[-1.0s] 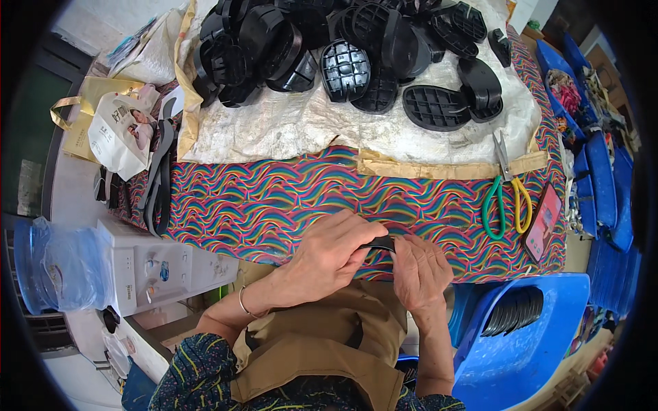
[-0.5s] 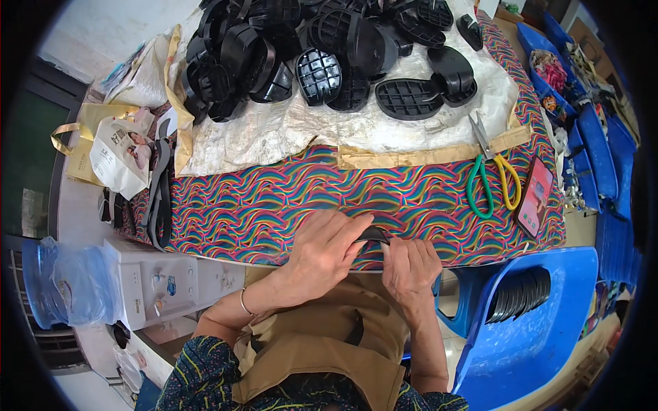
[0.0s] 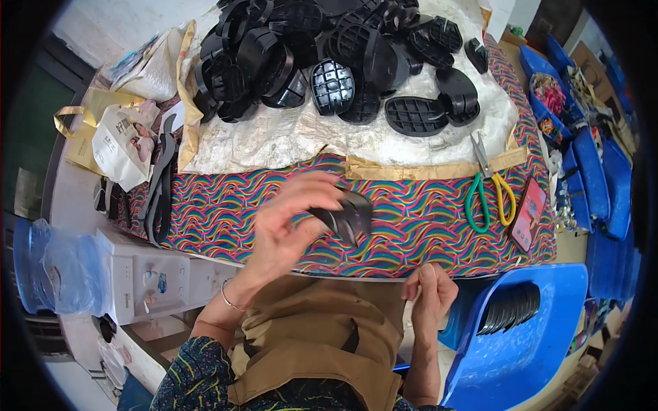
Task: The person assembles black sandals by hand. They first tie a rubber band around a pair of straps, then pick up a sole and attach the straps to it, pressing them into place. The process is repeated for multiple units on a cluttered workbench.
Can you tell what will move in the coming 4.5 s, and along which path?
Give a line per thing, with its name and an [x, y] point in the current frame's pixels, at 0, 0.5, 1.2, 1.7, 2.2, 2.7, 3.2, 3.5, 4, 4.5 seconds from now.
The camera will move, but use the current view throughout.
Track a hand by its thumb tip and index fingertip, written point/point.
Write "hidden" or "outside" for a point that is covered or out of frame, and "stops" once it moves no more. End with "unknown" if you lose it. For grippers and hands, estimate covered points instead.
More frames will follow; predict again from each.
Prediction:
black oval plastic sole piece: [343, 216] [397, 229] [409, 224] [411, 228] [401, 232] [399, 230] [386, 244] [356, 227] [362, 220] [367, 220]
left hand: [331, 226]/[342, 211] [343, 220]/[355, 199] [371, 208]/[376, 183] [374, 208]/[388, 212] [381, 211]/[397, 200] [383, 242]/[389, 196] [383, 227]/[387, 192] [358, 206]/[348, 174] [369, 215]/[353, 169] [366, 218]/[357, 176]
right hand: [425, 263]/[408, 282] [438, 233]/[416, 213] [454, 230]/[434, 212] [451, 231]/[431, 218] [450, 231]/[425, 221] [445, 223]/[420, 213] [389, 230]/[364, 240] [396, 242]/[375, 238] [378, 258]/[393, 226] [385, 241]/[391, 228]

